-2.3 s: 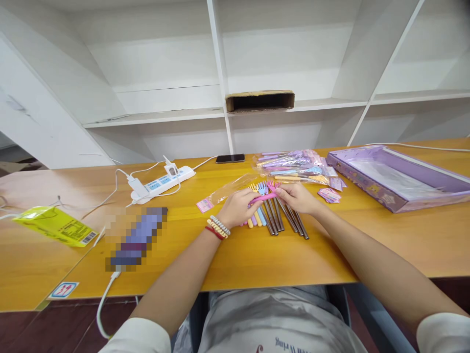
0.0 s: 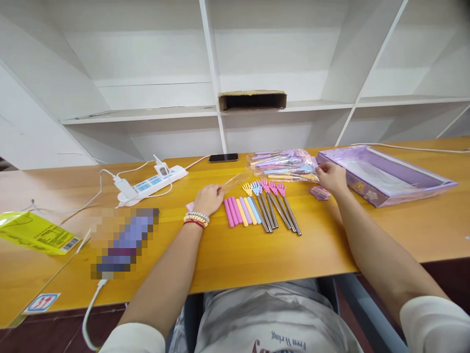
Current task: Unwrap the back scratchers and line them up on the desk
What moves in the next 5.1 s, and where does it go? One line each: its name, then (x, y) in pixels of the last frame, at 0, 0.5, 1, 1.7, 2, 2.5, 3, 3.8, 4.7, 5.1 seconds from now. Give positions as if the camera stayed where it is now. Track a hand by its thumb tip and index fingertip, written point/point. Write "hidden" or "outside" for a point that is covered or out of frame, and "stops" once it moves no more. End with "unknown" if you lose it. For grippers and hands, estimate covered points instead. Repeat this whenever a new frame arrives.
clear plastic wrapper: (226, 185) (226, 185) (226, 185) (214, 187) (215, 179) (223, 262) (289, 252) (230, 271) (227, 267) (225, 271)
small pink label card: (190, 207) (190, 207) (190, 207) (193, 204) (194, 202) hidden (243, 205) (256, 204) (258, 207) (257, 209)
left hand: (222, 191)/(223, 192) (217, 192)/(221, 190) (217, 192)/(221, 190) (203, 202)/(197, 203) (204, 196)/(196, 191) (195, 184)/(204, 182) (253, 210)/(253, 195) (258, 204)/(257, 195) (259, 207)/(256, 189) (257, 207)/(256, 189)
right hand: (318, 167)/(317, 170) (352, 163)/(354, 162) unknown

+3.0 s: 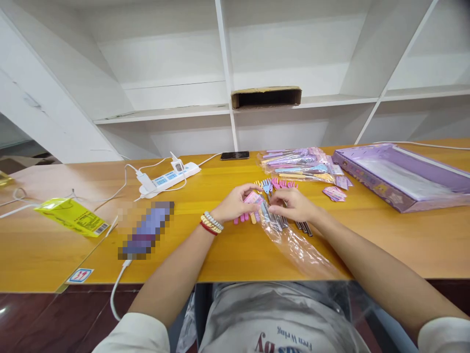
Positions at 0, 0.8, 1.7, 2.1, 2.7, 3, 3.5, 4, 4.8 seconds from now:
clear plastic wrapper: (297, 250) (238, 262) (236, 258) (235, 262) (237, 259) (236, 256) (236, 254) (235, 254) (243, 258)
small pink label card: (253, 199) (264, 200) (266, 204) (264, 205) (263, 203) (263, 204) (265, 207) (269, 207) (335, 191)
right hand: (271, 208)/(273, 207) (268, 208)/(272, 198) (277, 196)/(270, 195) (272, 206)/(267, 200) (275, 207)/(267, 208) (274, 206)/(265, 206) (274, 201)/(268, 204) (272, 201)/(273, 204) (336, 186)/(341, 192)

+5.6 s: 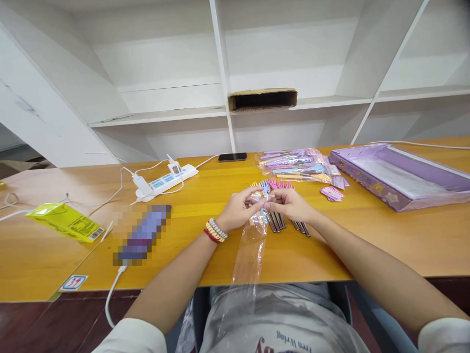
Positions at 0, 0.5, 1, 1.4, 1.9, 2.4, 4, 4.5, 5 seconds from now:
clear plastic wrapper: (249, 257) (256, 260) (250, 259) (250, 259) (257, 259) (273, 238) (338, 140) (408, 127) (399, 172)
left hand: (264, 205)/(264, 190) (264, 206)/(263, 193) (267, 207)/(264, 206) (264, 203)/(261, 208) (265, 205)/(262, 211) (246, 186)/(245, 189) (255, 204)/(257, 204) stops
right hand: (266, 206)/(268, 207) (265, 210)/(269, 212) (265, 207)/(269, 212) (265, 208)/(271, 214) (266, 207)/(271, 214) (267, 221)/(268, 219) (346, 119)/(350, 123) (406, 120)/(411, 122) (395, 164)/(409, 170)

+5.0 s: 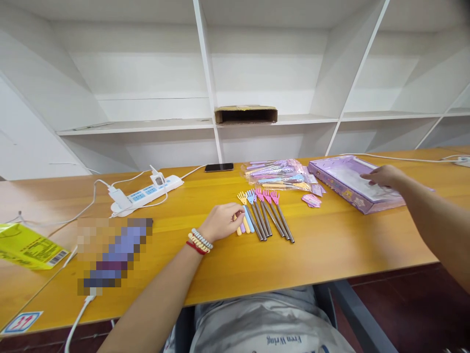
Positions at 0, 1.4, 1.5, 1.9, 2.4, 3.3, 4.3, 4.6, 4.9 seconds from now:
blue telescopic back scratcher: hidden hidden hidden hidden hidden (261, 193) (248, 212) (240, 196) (216, 189)
clear plastic wrapper with purple label: hidden hidden hidden hidden hidden (258, 194) (243, 224) (242, 200) (210, 185)
left hand: (242, 214)/(244, 216) (244, 216)/(245, 219) (244, 216)/(245, 219) (244, 217)/(245, 220) (244, 217)/(245, 220) (235, 200)/(233, 198) (251, 221)/(247, 228) (245, 209)/(244, 212) (235, 196)/(232, 199)
right hand: (360, 173)/(370, 179) (291, 184)/(290, 177) (291, 184)/(291, 177) (289, 185)/(291, 179) (290, 184)/(293, 180) (274, 189)/(267, 185) (263, 198)/(254, 192) (262, 197)/(259, 179) (257, 208)/(252, 201)

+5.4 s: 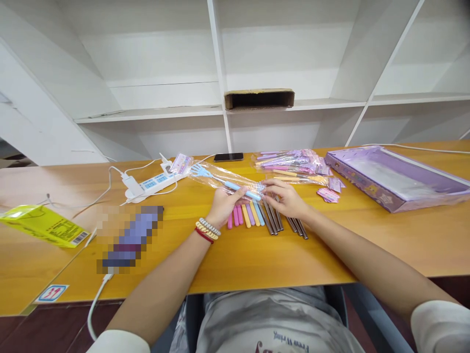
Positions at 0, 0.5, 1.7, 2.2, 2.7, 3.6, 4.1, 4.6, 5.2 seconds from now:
blue telescopic back scratcher: (226, 182) (227, 184) (246, 184) (251, 180) (292, 145) (298, 166) (297, 176) (299, 179) (289, 184)
clear plastic wrapper with purple label: (219, 177) (221, 180) (213, 177) (197, 179) (216, 185) (209, 203) (205, 202) stops
left hand: (248, 188)/(245, 189) (248, 187)/(248, 189) (229, 177)/(234, 177) (206, 173)/(216, 173) (218, 186)/(225, 181) (205, 185)/(205, 181) (209, 191)/(203, 187) (211, 201)/(204, 193) (208, 200)/(206, 193)
right hand: (267, 199)/(262, 195) (265, 200)/(262, 195) (271, 195)/(269, 193) (280, 184)/(285, 194) (307, 156)/(299, 168) (301, 165)/(298, 176) (294, 174)/(293, 178) (294, 177)/(296, 181) (299, 176)/(287, 182)

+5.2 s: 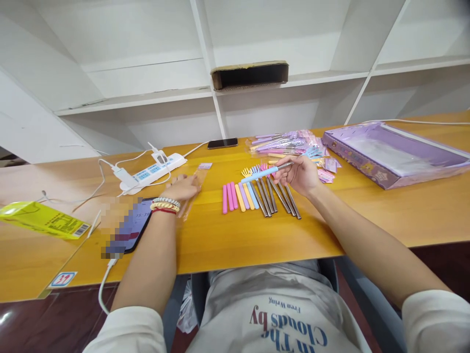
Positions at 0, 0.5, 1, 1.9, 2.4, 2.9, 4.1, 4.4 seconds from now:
blue telescopic back scratcher: (281, 167) (265, 173) (254, 173) (241, 186) (244, 188) (249, 170) (230, 158) (227, 164)
left hand: (202, 188)/(200, 181) (244, 184)/(243, 176) (235, 177)/(236, 173) (253, 189)/(249, 181) (252, 190)/(252, 187) (231, 177)/(231, 177) (144, 162)/(147, 175) (137, 166)/(143, 177)
right hand: (290, 158)/(278, 165) (274, 167)/(258, 172) (269, 173)/(271, 172) (259, 186)/(256, 187) (261, 188)/(255, 188) (291, 159)/(292, 161) (344, 131)/(345, 140) (327, 141)/(332, 143)

